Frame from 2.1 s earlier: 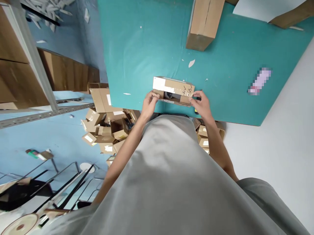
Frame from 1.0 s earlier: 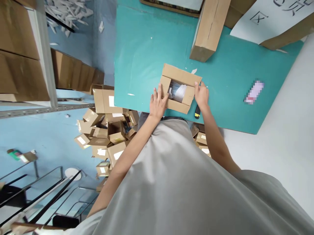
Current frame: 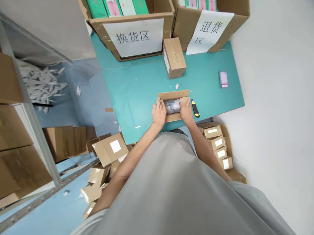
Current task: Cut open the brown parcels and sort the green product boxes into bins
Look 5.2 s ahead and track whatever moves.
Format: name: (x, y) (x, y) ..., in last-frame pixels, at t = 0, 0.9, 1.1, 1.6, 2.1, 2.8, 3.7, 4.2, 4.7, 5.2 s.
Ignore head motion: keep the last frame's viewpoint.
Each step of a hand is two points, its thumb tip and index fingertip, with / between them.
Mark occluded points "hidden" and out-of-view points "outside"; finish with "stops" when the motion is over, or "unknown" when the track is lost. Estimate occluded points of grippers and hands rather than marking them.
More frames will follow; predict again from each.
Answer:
small opened cardboard box: (173, 106) (180, 98) (179, 99) (179, 100) (179, 89) stops
item in translucent white plastic bag: (173, 106) (171, 105) (170, 107) (174, 104) (176, 96) (181, 103) (195, 86) (184, 91) (186, 87) (183, 89)
left hand: (164, 109)/(164, 98) (164, 108)/(165, 98) (164, 112)/(163, 98) (166, 113)/(161, 97) (168, 104)/(165, 99) (167, 105)/(172, 103) (181, 92)/(183, 94) (184, 97)/(177, 94) (185, 100)/(186, 93) (178, 93)/(176, 97)
right hand: (180, 110)/(180, 103) (179, 104)/(176, 101) (176, 105)/(174, 105) (184, 107)/(179, 107) (188, 103)/(187, 101) (186, 99)/(190, 106) (202, 86)/(194, 89) (197, 88)/(193, 86) (188, 92)/(186, 92) (191, 89)/(189, 86)

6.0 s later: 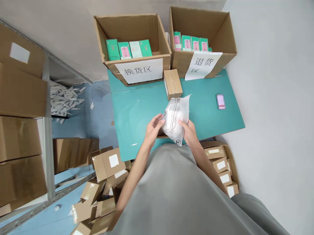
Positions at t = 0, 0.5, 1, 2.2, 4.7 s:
small opened cardboard box: (162, 133) (162, 133) (162, 133) (162, 133) (112, 178)
item in translucent white plastic bag: (175, 119) (173, 112) (181, 115) (183, 102) hidden
left hand: (166, 120)/(164, 115) (168, 125)/(166, 119) (173, 126)/(178, 120) (177, 110)/(174, 101) (108, 197)/(112, 191)
right hand: (178, 119)/(176, 117) (173, 121)/(174, 114) (175, 118)/(174, 114) (186, 110)/(183, 108) (108, 172)/(108, 176)

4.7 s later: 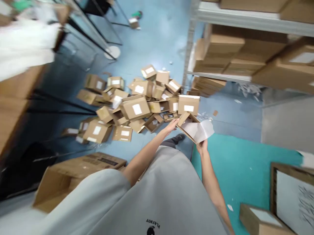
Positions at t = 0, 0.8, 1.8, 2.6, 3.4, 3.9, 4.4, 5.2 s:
left hand: (178, 118)/(179, 120) (186, 125)/(188, 125) (187, 214)/(187, 216) (103, 213)/(102, 213) (48, 234)/(57, 228) (45, 214)/(51, 211) (76, 185)/(80, 188) (91, 185)/(92, 186)
right hand: (200, 129)/(196, 127) (189, 137)/(187, 134) outside (81, 183)/(83, 183) (40, 214)/(52, 207) (23, 213)/(34, 204) (58, 192)/(64, 185) (89, 182)/(95, 180)

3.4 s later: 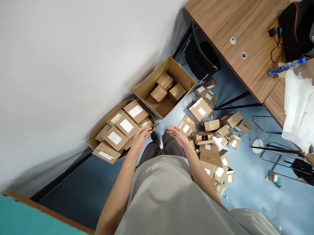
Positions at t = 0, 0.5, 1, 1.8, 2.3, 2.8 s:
left hand: (150, 128)/(149, 127) (164, 102)/(163, 102) (168, 104)/(163, 101) (157, 93)/(156, 91) (154, 94)/(151, 91) (156, 96)/(154, 94)
right hand: (171, 127)/(170, 126) (177, 93)/(177, 93) (172, 90)/(174, 90) (161, 94)/(159, 97) unknown

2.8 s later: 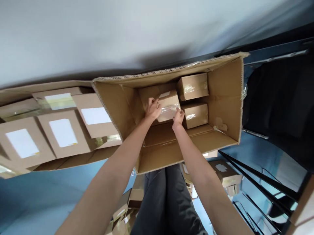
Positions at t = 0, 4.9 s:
brown parcel with grey cross tape: (168, 106) outside
left hand: (160, 105)/(160, 99) outside

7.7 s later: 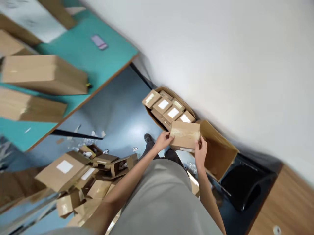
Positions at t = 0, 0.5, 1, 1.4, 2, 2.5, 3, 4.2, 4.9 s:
brown parcel with grey cross tape: (27, 106) (27, 106) (27, 106) (27, 106) (0, 109) outside outside outside outside
larger brown parcel with clear tape: (42, 74) (42, 74) (42, 74) (42, 74) (42, 74) (27, 78) outside outside outside
brown parcel with yellowish tape: (185, 136) (111, 107) (80, 63) (71, 53) (80, 59) (80, 59) (80, 59) (80, 59) (55, 55)
left hand: (173, 136)/(174, 136) (94, 119)/(98, 115) (79, 79)/(86, 79) (88, 78)/(90, 74) (24, 109)/(1, 123) (6, 115)/outside outside outside (11, 92)/outside
right hand: (196, 140)/(199, 135) (104, 104)/(117, 97) (33, 37)/(53, 37) (51, 50)/(55, 44) (81, 68)/(75, 62) (42, 73)/(51, 62) outside/(18, 97) (68, 67)/(85, 50) (50, 63)/(49, 43)

